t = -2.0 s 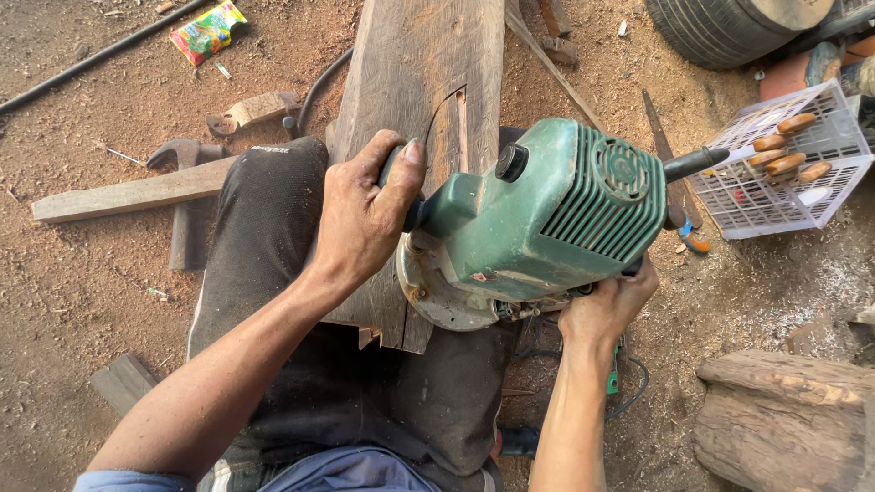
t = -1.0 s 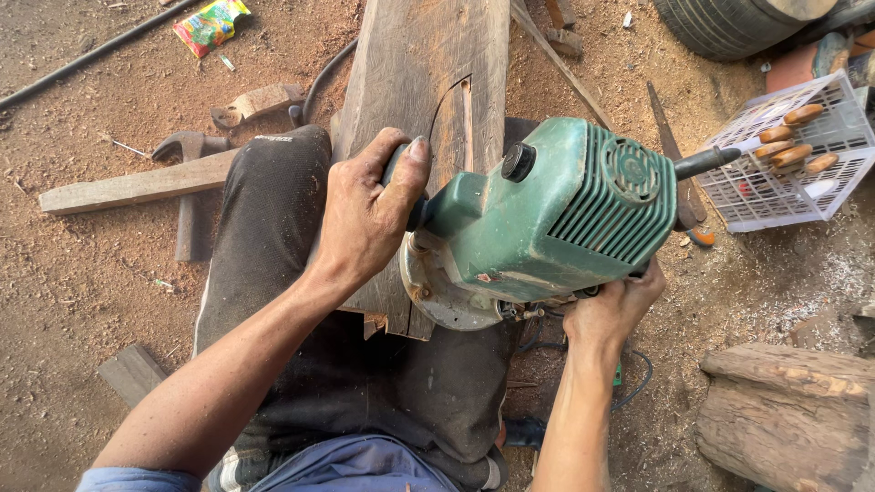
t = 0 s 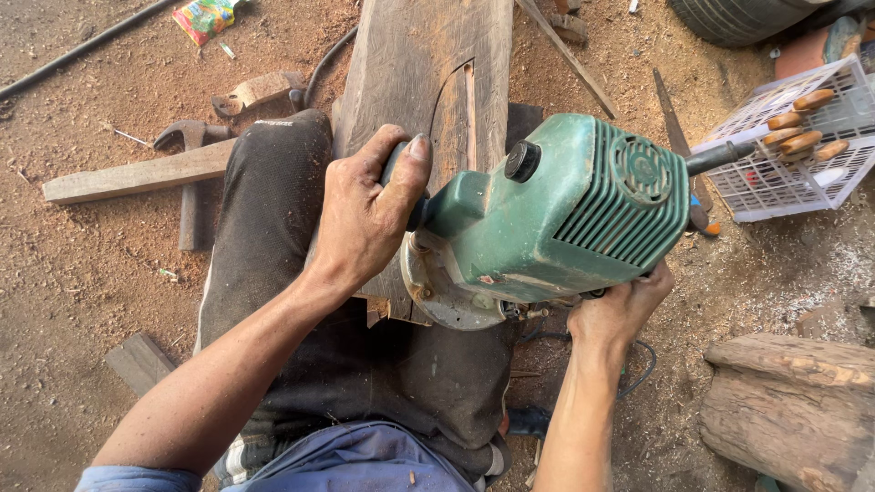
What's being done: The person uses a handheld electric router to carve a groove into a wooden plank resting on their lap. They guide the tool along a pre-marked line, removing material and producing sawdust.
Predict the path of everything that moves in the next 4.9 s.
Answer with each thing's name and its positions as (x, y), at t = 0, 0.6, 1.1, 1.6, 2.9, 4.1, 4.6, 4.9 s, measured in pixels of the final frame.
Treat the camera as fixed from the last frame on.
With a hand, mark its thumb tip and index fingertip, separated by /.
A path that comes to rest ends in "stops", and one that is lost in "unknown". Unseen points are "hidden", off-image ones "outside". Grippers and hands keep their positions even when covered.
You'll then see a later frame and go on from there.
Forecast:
green electric router: (543, 221) (543, 222) (542, 224) (540, 226) (545, 226) (537, 207) (544, 202) (540, 194)
right hand: (611, 246)/(606, 238) (615, 250)/(609, 247) (611, 250)/(603, 257) (615, 253)/(608, 262) (613, 264)/(609, 261) (604, 240)/(605, 233) (605, 230)/(604, 221) (611, 220)/(607, 231)

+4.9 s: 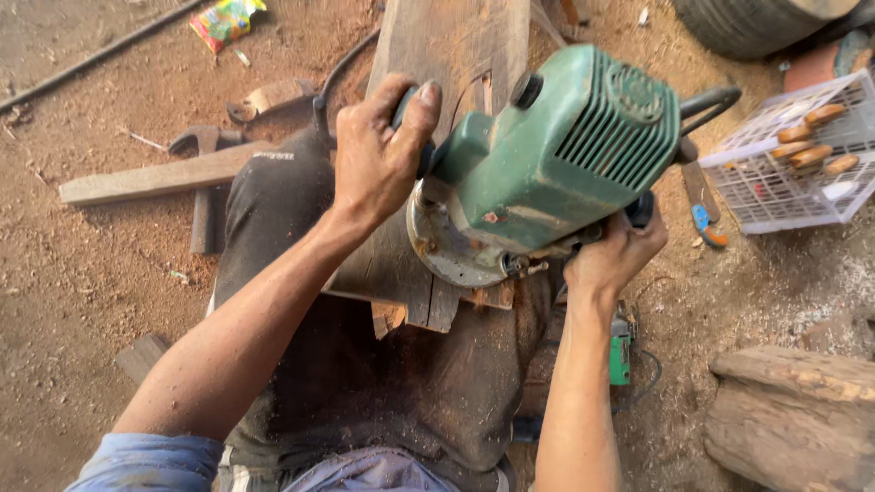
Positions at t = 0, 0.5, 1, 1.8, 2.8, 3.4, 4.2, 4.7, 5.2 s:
right hand: (611, 194)/(607, 202) (610, 193)/(611, 183) (609, 186)/(606, 181) (613, 174)/(608, 180) (611, 185)/(605, 194) (609, 195)/(606, 187) (608, 177)/(597, 185) (608, 186)/(600, 192) (611, 193)/(603, 196)

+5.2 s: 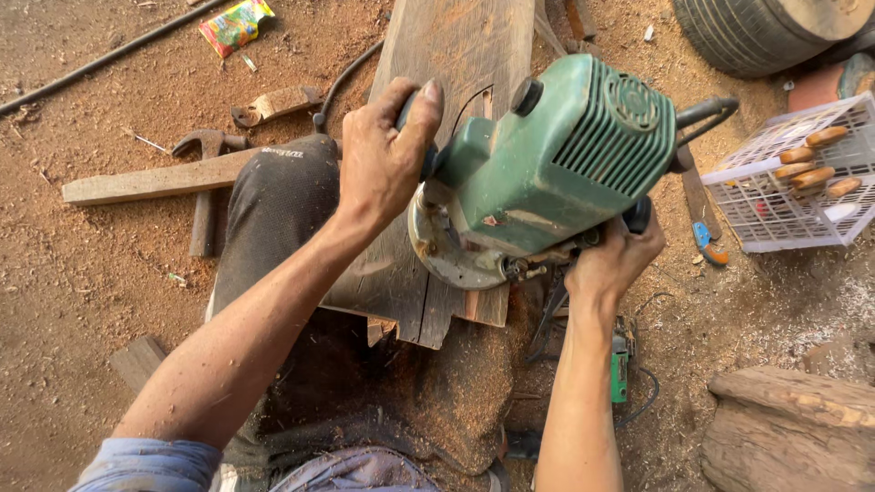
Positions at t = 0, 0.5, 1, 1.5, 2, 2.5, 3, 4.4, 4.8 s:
green electric router: (543, 164) (546, 164) (536, 158) (535, 154) (535, 160) (541, 165) (549, 168) (544, 151) (533, 146)
left hand: (428, 90)/(431, 126) (433, 84)/(430, 115) (423, 95)/(424, 126) (417, 106)/(416, 128) (420, 99)/(425, 128) (431, 89)/(432, 119) (437, 82)/(435, 121) (440, 80)/(436, 84) (405, 431)/(395, 415)
right hand: (609, 201)/(602, 203) (615, 207)/(609, 197) (600, 185)/(595, 192) (601, 177)/(593, 186) (605, 193)/(594, 205) (610, 201)/(603, 212) (608, 214)/(604, 209) (608, 196)/(603, 203) (596, 201)/(593, 208)

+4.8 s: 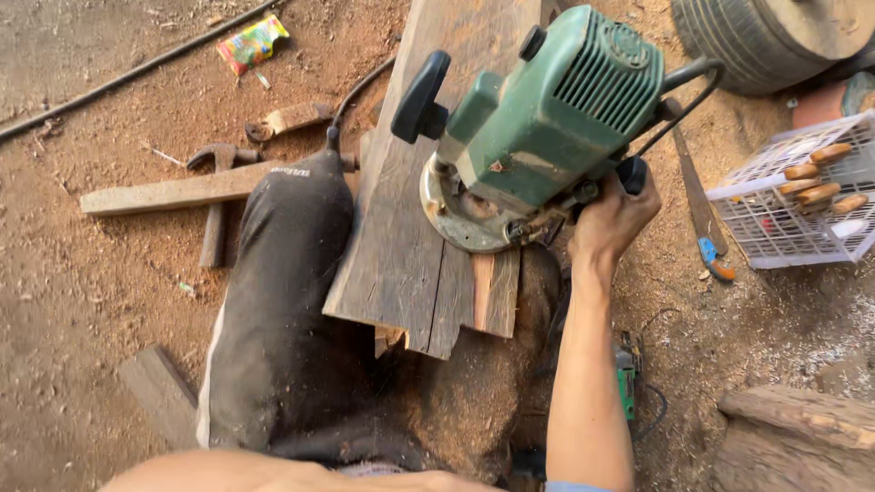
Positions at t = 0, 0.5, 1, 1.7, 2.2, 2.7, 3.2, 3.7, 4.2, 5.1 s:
green electric router: (541, 119) (522, 172) (560, 107) (553, 126) (562, 142) (565, 148) (566, 136) (556, 109) (565, 160) (567, 159)
left hand: (405, 370)/(395, 361) (339, 320)/(340, 324) (466, 57)/(454, 62) (455, 61)/(439, 86) (460, 67)/(446, 87) (462, 68)/(448, 83) (458, 70)/(444, 89) (452, 45)/(443, 59) (457, 81)/(441, 105) (463, 86)/(449, 98)
right hand: (603, 174)/(601, 179) (597, 201)/(593, 204) (621, 158)/(615, 164) (609, 171)/(607, 163) (629, 184)/(620, 189) (627, 209)/(627, 205) (620, 194)/(626, 178) (615, 160)/(610, 155) (632, 208)/(628, 210) (631, 217)/(636, 220)

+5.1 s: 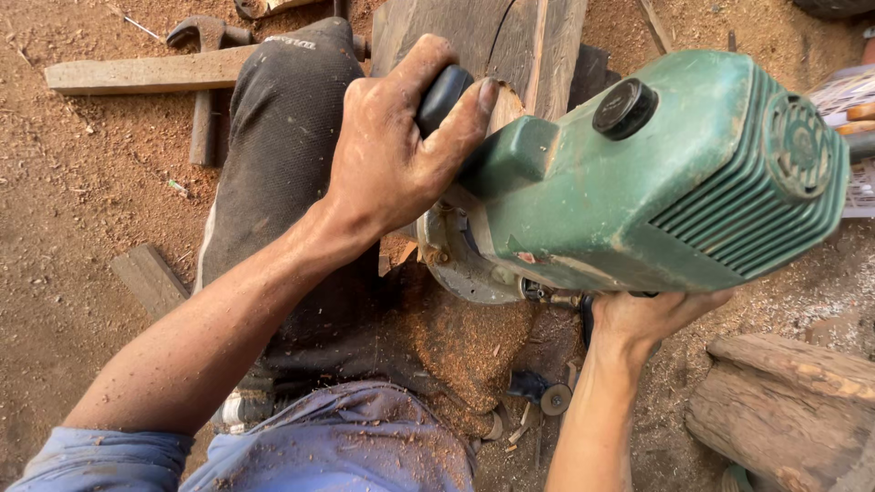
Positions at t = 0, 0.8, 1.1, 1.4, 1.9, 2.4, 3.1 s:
green electric router: (622, 187) (625, 199) (621, 197) (622, 200) (618, 180) (629, 140) (620, 194)
left hand: (481, 92)/(458, 99) (488, 105)/(459, 110) (487, 98)/(459, 109) (488, 100)/(460, 105) (488, 93)/(460, 102) (497, 71)/(462, 74) (489, 98)/(461, 106)
right hand: (688, 250)/(692, 246) (692, 248)/(693, 243) (694, 250)/(702, 234) (689, 258)/(709, 237) (678, 256)/(697, 245) (684, 191)/(691, 178) (691, 252)/(694, 250)

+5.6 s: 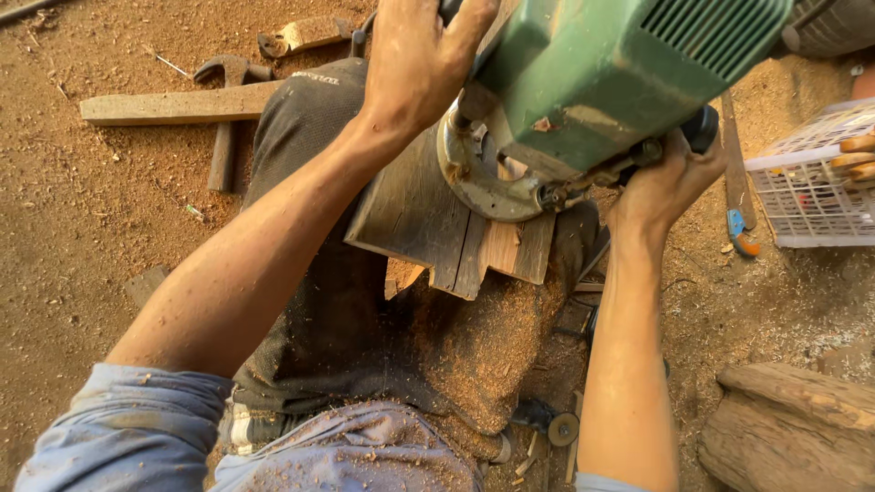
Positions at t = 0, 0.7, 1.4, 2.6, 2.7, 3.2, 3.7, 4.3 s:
green electric router: (608, 71) (612, 102) (613, 92) (618, 69) (618, 63) (611, 87) (603, 78) (617, 60)
right hand: (663, 121)/(664, 128) (667, 168)/(669, 168) (670, 170)/(700, 159) (661, 120)/(670, 111) (661, 123)/(675, 112) (675, 146)/(674, 138) (665, 126)/(668, 111) (664, 120)/(672, 106)

